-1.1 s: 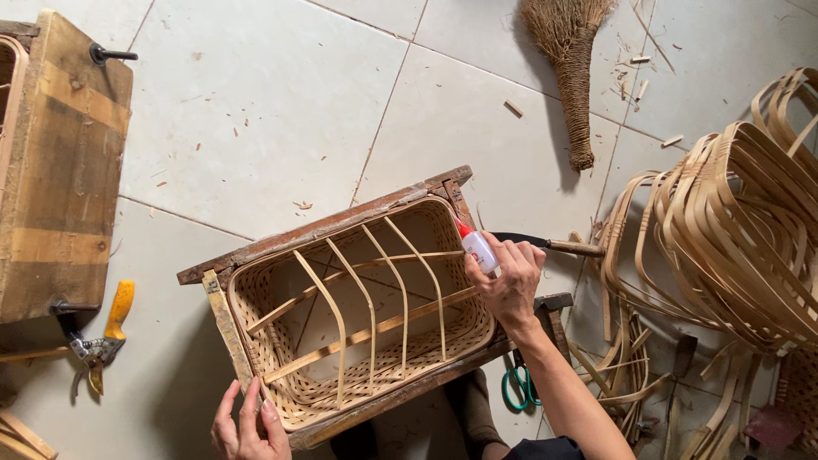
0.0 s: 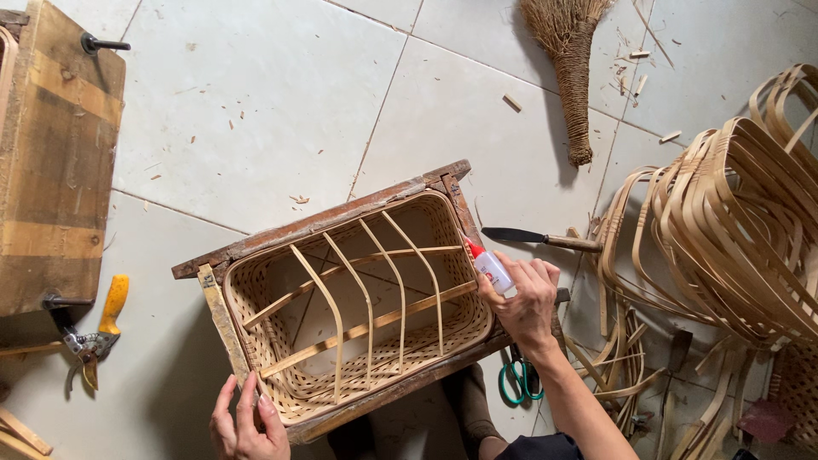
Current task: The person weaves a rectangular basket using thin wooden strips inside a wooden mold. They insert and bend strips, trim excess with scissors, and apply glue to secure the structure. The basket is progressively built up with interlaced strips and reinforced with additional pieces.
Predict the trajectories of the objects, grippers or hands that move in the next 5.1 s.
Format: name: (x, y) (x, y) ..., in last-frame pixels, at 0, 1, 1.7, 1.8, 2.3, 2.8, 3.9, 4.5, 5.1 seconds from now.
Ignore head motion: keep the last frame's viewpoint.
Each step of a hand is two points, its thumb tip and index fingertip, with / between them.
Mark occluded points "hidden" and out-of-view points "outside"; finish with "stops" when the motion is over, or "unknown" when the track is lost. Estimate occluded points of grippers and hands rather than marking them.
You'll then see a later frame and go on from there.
white glue bottle with red nozzle: (491, 270) (502, 302) (515, 330) (517, 337) (510, 358) (495, 354) (467, 360) (464, 360) (435, 368)
left hand: (262, 399)/(252, 379) (261, 397)/(252, 378) (260, 398)/(249, 379) (261, 398)/(250, 379) (260, 399)/(249, 379) (260, 399)/(249, 378) (248, 401)/(234, 386) (250, 396)/(240, 383) (251, 394)/(242, 381)
right hand: (482, 276)/(499, 253) (494, 309)/(510, 286) (506, 338)/(519, 315) (509, 344)/(522, 322) (518, 375)/(507, 340) (513, 364)/(492, 337) (488, 363)/(462, 339) (479, 367)/(459, 341) (454, 372)/(427, 349)

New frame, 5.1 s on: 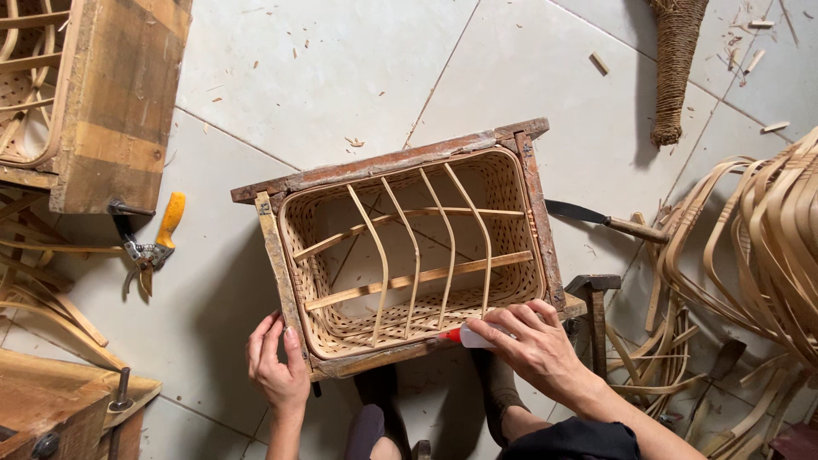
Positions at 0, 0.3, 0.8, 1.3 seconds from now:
white glue bottle with red nozzle: (473, 336) (476, 336) (475, 335) (446, 338)
right hand: (491, 343)/(469, 316) (502, 343)/(475, 316) (488, 343)/(471, 313) (458, 348)/(440, 319)

